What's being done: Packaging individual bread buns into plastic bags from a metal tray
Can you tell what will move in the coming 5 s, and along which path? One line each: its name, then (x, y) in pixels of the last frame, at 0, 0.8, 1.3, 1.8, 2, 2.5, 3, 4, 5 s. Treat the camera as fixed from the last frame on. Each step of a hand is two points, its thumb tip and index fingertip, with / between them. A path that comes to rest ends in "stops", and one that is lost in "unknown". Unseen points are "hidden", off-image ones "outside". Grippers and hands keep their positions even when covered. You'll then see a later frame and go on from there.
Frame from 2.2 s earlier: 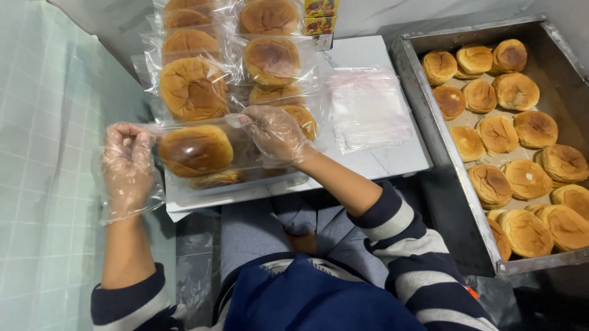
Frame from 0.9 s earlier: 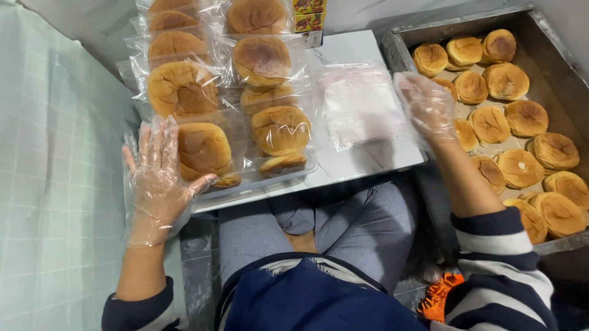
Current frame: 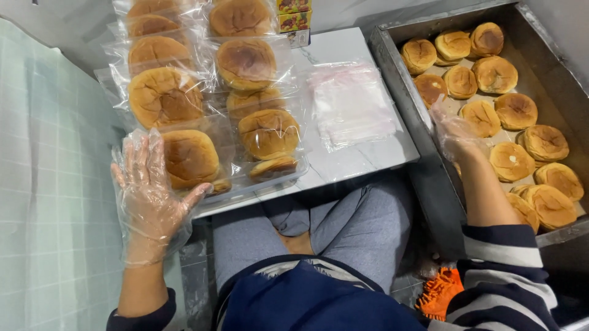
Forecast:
left hand: (213, 184)/(158, 137) (196, 187)/(177, 174) (203, 193)/(195, 187) (199, 186)/(185, 178) (196, 180)/(179, 175) (203, 182)/(187, 184) (234, 175)/(207, 149) (357, 189)/(357, 172) (361, 143)/(358, 122)
right hand: (435, 103)/(443, 123) (369, 118)/(386, 99) (374, 118)/(389, 98) (380, 112)/(387, 100) (380, 112)/(386, 103) (380, 112)/(386, 103) (369, 117)/(385, 102) (380, 117)/(387, 97) (394, 100)/(397, 86)

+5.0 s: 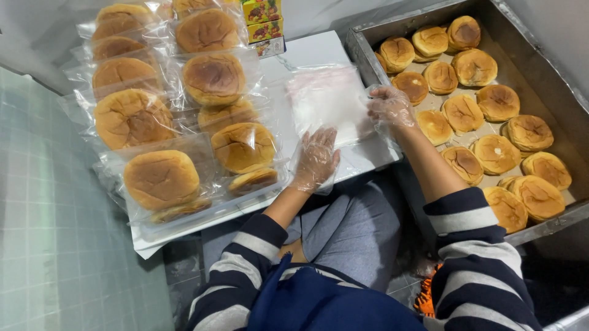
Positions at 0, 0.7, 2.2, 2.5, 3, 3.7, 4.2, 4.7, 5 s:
clear plastic bag: (329, 104) (329, 104) (331, 103) (327, 105) (375, 63) (327, 105) stops
left hand: (339, 152)/(336, 131) (339, 152)/(333, 132) (350, 146)/(339, 120) (357, 163)/(353, 134) (350, 118)/(326, 101) (332, 158)/(326, 142) (330, 148)/(304, 128) (331, 148)/(305, 127) (333, 152)/(316, 127)
right hand: (370, 106)/(373, 92) (366, 107)/(370, 92) (382, 88)/(373, 92) (365, 107)/(366, 102) (371, 89)/(378, 82) (340, 111)/(341, 100) (359, 96)/(361, 92) (366, 111)/(369, 106) (366, 107)/(367, 102)

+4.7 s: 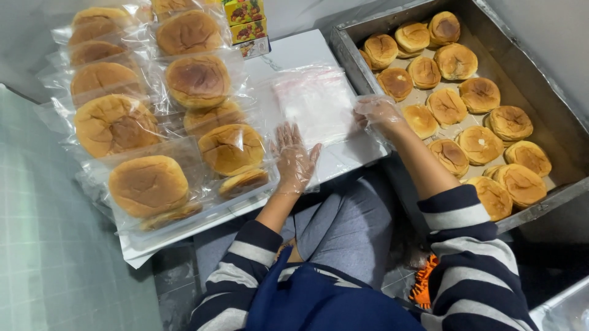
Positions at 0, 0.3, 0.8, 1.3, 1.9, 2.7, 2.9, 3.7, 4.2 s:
left hand: (321, 145)/(294, 125) (324, 149)/(305, 124) stops
right hand: (354, 107)/(357, 102) (353, 102)/(354, 98) (349, 101)/(349, 99) (344, 101)/(346, 98) (343, 101)/(344, 98) (355, 108)/(354, 92) (354, 108)/(350, 94) (361, 118)/(353, 100) (349, 115)/(351, 113)

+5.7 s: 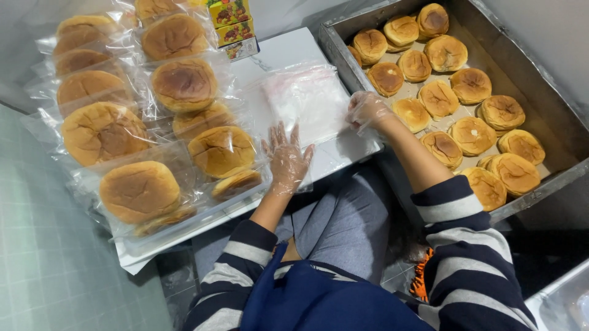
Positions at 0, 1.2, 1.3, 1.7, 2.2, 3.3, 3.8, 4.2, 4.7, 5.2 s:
clear plastic bag: (306, 101) (327, 94) (334, 95) (379, 75) (383, 83) (381, 90) (373, 97) (359, 107) (350, 113) (346, 117)
left hand: (312, 147)/(295, 125) (320, 96)/(302, 82) (316, 91)/(300, 77) (320, 92)/(332, 79) (331, 94)/(342, 83) (313, 91)/(328, 82) (317, 86)/(338, 77) (313, 85)/(340, 73) (305, 86)/(337, 74) (318, 87)/(329, 75)
right hand: (349, 127)/(348, 116) (349, 94)/(369, 77) (362, 82)/(360, 93) (387, 73)/(393, 57) (384, 82)/(383, 75) (387, 74)/(380, 80) (395, 81)/(363, 83) (381, 75)/(352, 91) (375, 75)/(339, 90) (363, 81)/(327, 102)

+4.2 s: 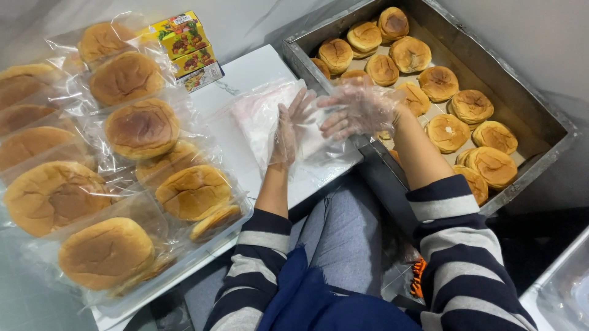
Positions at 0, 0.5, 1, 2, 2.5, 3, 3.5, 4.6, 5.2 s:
clear plastic bag: (327, 120) (319, 127) (315, 131) (307, 131) (309, 131) (309, 132) (311, 133) (310, 127) (310, 125)
round golden bread bun: (468, 186) (468, 186) (468, 186) (468, 186) (468, 186) (468, 186) (465, 186) (448, 81) (365, 103)
left hand: (275, 104)/(303, 87) (269, 105)/(300, 88) (282, 104)/(293, 89) (273, 114)/(285, 110) (270, 115)/(283, 112) (269, 115)/(283, 112) (270, 117)/(284, 112) (272, 111)/(285, 107) (264, 108)/(284, 103)
right hand: (344, 85)/(318, 104) (338, 86)/(304, 104) (327, 94)/(294, 118) (414, 111)/(413, 120) (389, 157)/(389, 147) (423, 157)/(432, 156) (451, 188)/(447, 173) (457, 78)/(459, 79) (377, 101)/(372, 82)

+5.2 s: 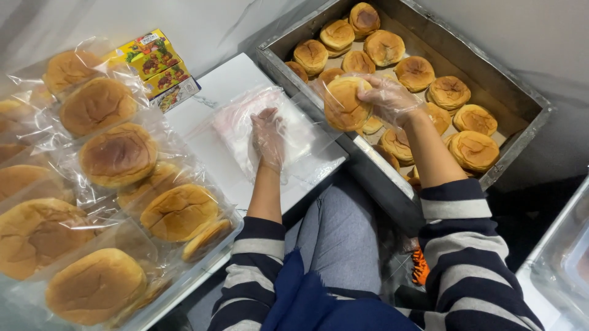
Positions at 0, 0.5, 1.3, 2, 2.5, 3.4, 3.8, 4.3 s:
clear plastic bag: (296, 127) (307, 131) (300, 111) (317, 116) (302, 131) (296, 127) stops
round golden bread bun: (348, 102) (330, 103) (291, 112) (313, 116) (301, 142) stops
left hand: (248, 115)/(267, 108) (280, 114)/(301, 109) (270, 112)/(276, 105) (275, 116)/(286, 109) (275, 117)/(275, 116) (263, 121)/(263, 121) (255, 123)/(249, 126) (263, 131)/(269, 126)
right hand: (360, 96)/(353, 77) (339, 108)/(343, 85) (352, 79)/(337, 93) (343, 92)/(342, 87) (329, 106)/(337, 102) (329, 107)/(337, 100) (328, 104)/(338, 99) (329, 117)/(333, 107)

